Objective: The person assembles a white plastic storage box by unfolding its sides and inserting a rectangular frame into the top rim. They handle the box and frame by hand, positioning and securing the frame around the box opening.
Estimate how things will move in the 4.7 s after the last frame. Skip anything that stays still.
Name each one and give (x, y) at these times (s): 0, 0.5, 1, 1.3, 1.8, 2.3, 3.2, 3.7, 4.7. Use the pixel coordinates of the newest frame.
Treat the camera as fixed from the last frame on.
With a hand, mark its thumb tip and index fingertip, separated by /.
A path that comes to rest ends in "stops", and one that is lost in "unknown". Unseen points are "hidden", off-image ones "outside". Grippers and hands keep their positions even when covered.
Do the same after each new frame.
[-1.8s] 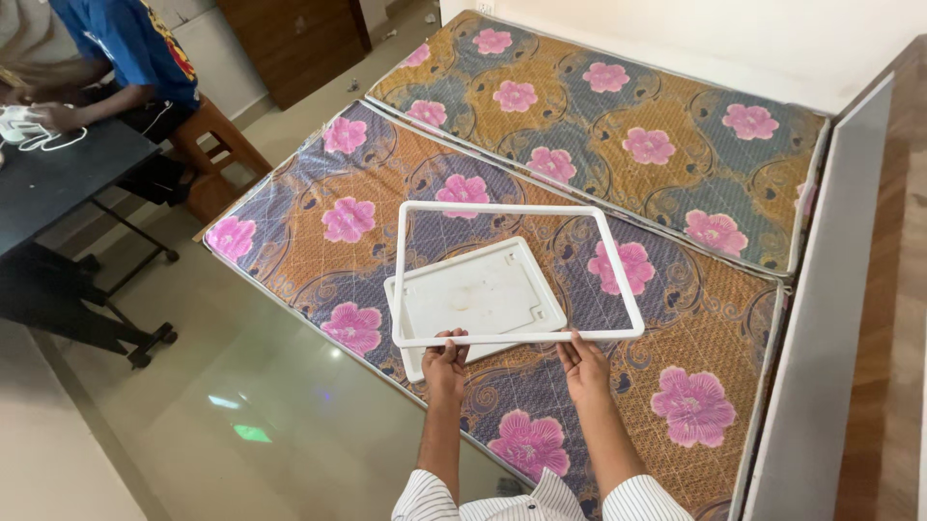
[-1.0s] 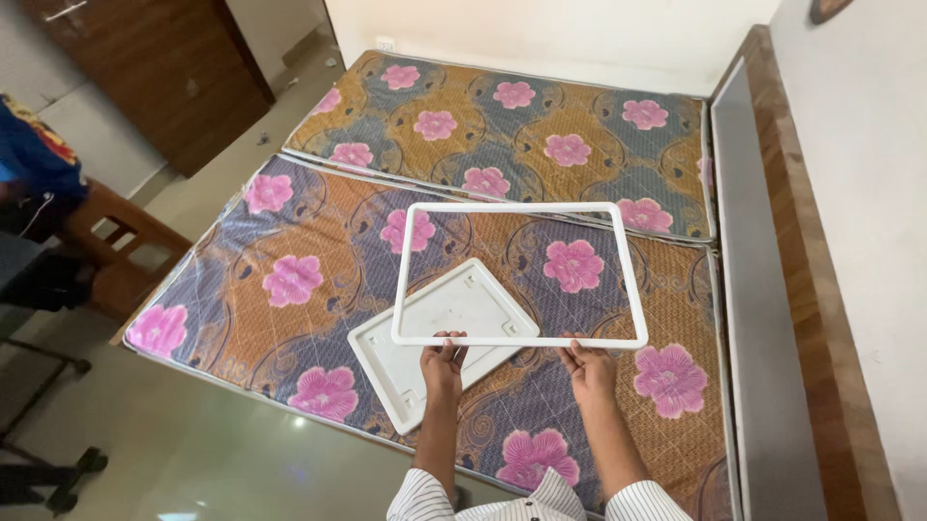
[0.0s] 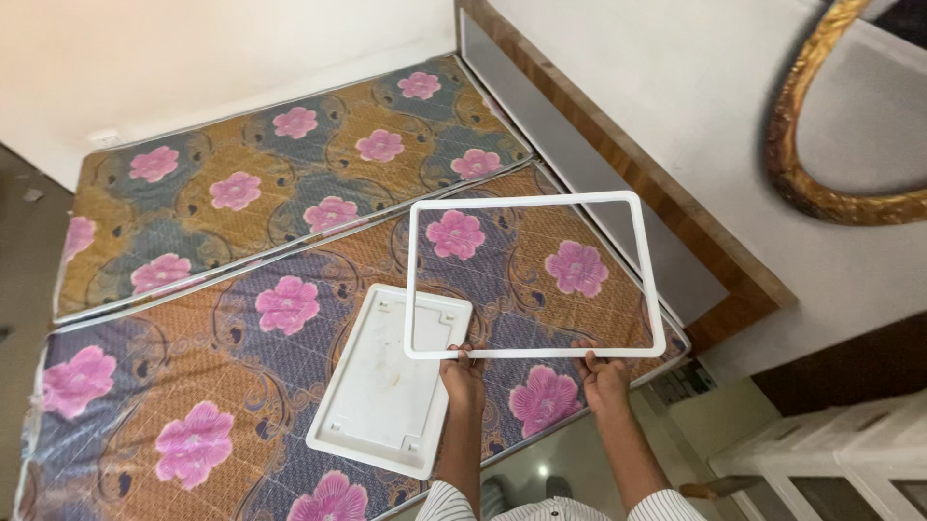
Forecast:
white rectangular plastic frame: (530, 275) (599, 288) (705, 353) (790, 424) outside outside outside outside outside
left hand: (461, 349)/(458, 347) (511, 351)/(505, 349) (590, 396)/(589, 399) (650, 437)/(648, 441) (739, 489)/(735, 490) (801, 499)/(796, 499) outside outside outside
right hand: (588, 352)/(592, 342) (643, 390)/(653, 381) (734, 479)/(747, 475) outside outside outside outside outside outside

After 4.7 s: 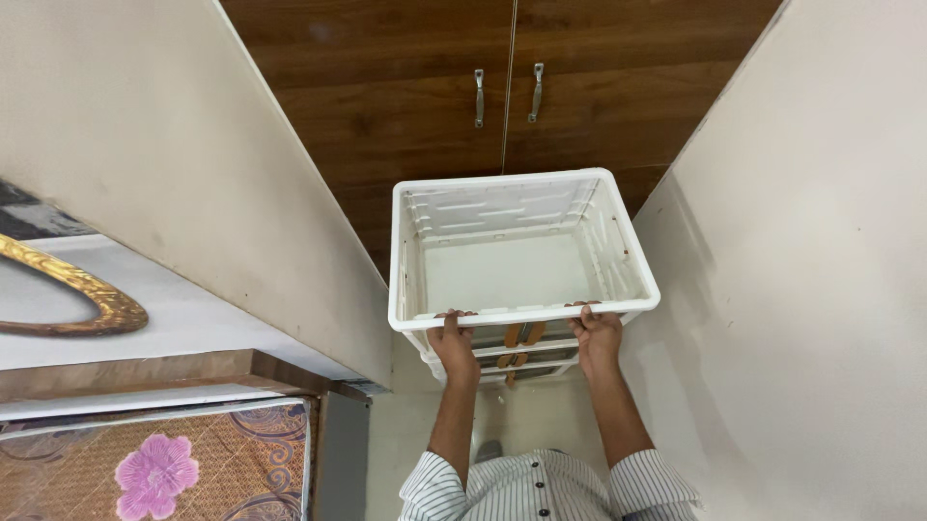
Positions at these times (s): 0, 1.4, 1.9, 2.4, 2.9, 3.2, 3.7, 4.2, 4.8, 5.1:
left hand: (451, 312)/(447, 315) (438, 311)/(457, 322) (440, 309)/(459, 326) (425, 309)/(452, 334) (405, 315)/(405, 324) (396, 316)/(392, 305) (404, 311)/(398, 304) stops
right hand: (585, 306)/(585, 304) (585, 300)/(589, 297) (589, 301)/(588, 298) (587, 301)/(584, 318) (637, 291)/(645, 296) (641, 293)/(653, 289) (646, 294)/(654, 289) stops

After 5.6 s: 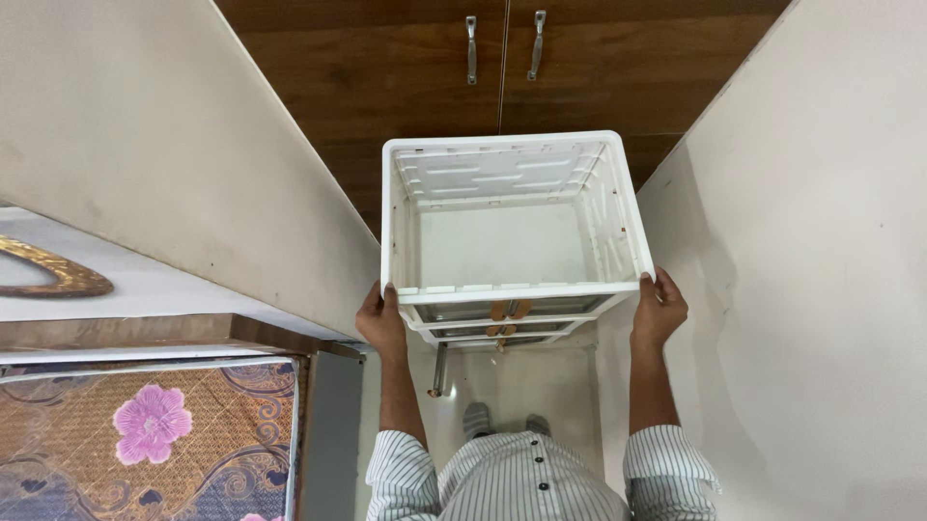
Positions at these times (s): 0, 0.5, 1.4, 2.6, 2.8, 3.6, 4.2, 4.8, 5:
left hand: (389, 288)/(384, 279) (387, 279)/(384, 270) (390, 282)/(381, 270) (388, 276)/(388, 263) (391, 283)/(388, 267) (408, 303)/(391, 279) stops
right hand: (646, 277)/(654, 267) (648, 275)/(655, 265) (643, 276)/(654, 265) (648, 273)/(658, 267) (637, 272)/(657, 261) (473, 292)/(477, 281) (435, 291)/(438, 280) (432, 297)/(428, 288) (432, 296)/(428, 288)

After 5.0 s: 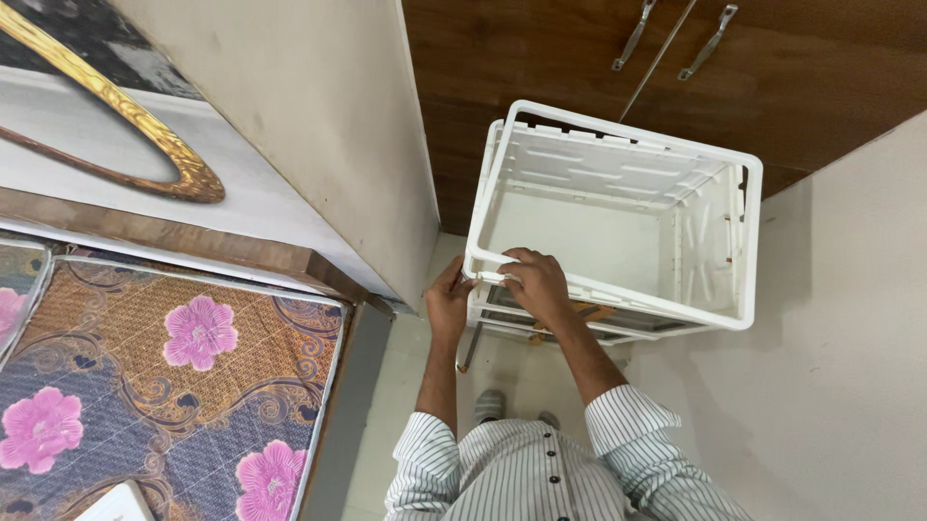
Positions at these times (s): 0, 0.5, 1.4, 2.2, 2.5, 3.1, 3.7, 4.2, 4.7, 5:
left hand: (474, 280)/(463, 253) (477, 280)/(466, 258) (479, 280)/(468, 250) (472, 273)/(467, 257) (472, 272)/(467, 258) (468, 269)/(467, 258) (478, 279)/(490, 266) (544, 285)/(548, 279) (608, 292)/(603, 292) (634, 297)/(629, 296)
right hand: (505, 282)/(501, 273) (503, 287)/(501, 277) (502, 284)/(497, 273) (504, 290)/(499, 275) (505, 291)/(501, 276) (508, 294)/(502, 279) (567, 280)/(567, 280) (643, 293)/(645, 288) (685, 306)/(741, 301) (719, 311)/(753, 299)

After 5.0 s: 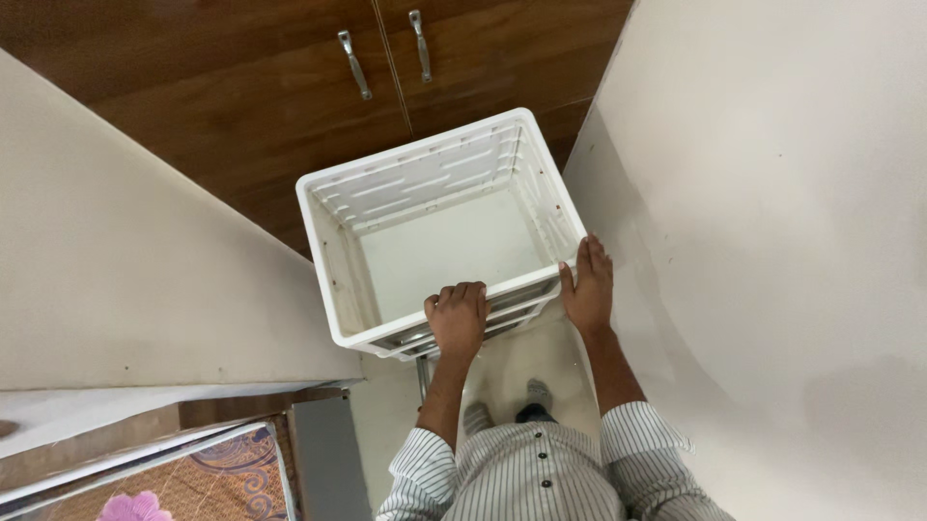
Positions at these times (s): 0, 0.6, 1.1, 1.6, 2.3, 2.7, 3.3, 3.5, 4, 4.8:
left hand: (482, 290)/(480, 291) (544, 272)/(540, 277) (550, 270)/(542, 280) (547, 253)/(538, 250) (474, 153)/(476, 136) (464, 141)/(475, 114) (469, 145)/(475, 114) (469, 150)/(471, 119) (431, 176)/(414, 147) (310, 224)/(294, 207)
right hand: (563, 264)/(585, 240) (572, 249)/(583, 223) (572, 247)/(582, 215) (562, 233)/(568, 186) (536, 188)/(540, 139) (525, 174)/(528, 124) (526, 172)/(530, 124) (520, 172)/(525, 127) (488, 162)/(489, 125) (356, 208)/(339, 175)

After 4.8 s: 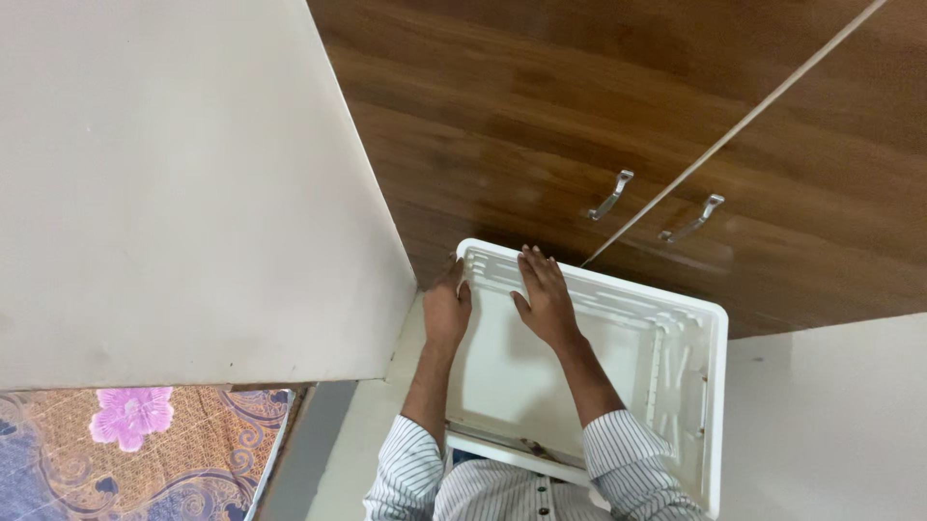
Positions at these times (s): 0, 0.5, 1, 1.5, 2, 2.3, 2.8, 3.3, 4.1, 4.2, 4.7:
white rectangular plastic frame: (582, 373) (579, 370) (578, 371) (575, 359) (578, 364) (581, 366) (581, 368) (575, 362) (581, 347) stops
left hand: (464, 283)/(460, 257) (451, 280)/(454, 256) (453, 280)/(458, 255) (461, 332)/(444, 275) (455, 366)/(433, 317) (455, 392)/(440, 357) (472, 444)/(464, 406) (470, 423)/(465, 400) (463, 393)/(467, 379) (462, 393)/(467, 379) (464, 403)/(466, 387)
right hand: (514, 291)/(520, 254) (500, 288)/(494, 249) (504, 285)/(496, 248) (512, 306)/(520, 265) (582, 364)/(609, 327) (609, 420)/(630, 385) (598, 477)/(607, 457) (596, 463)/(599, 454) (600, 451)/(597, 443) stops

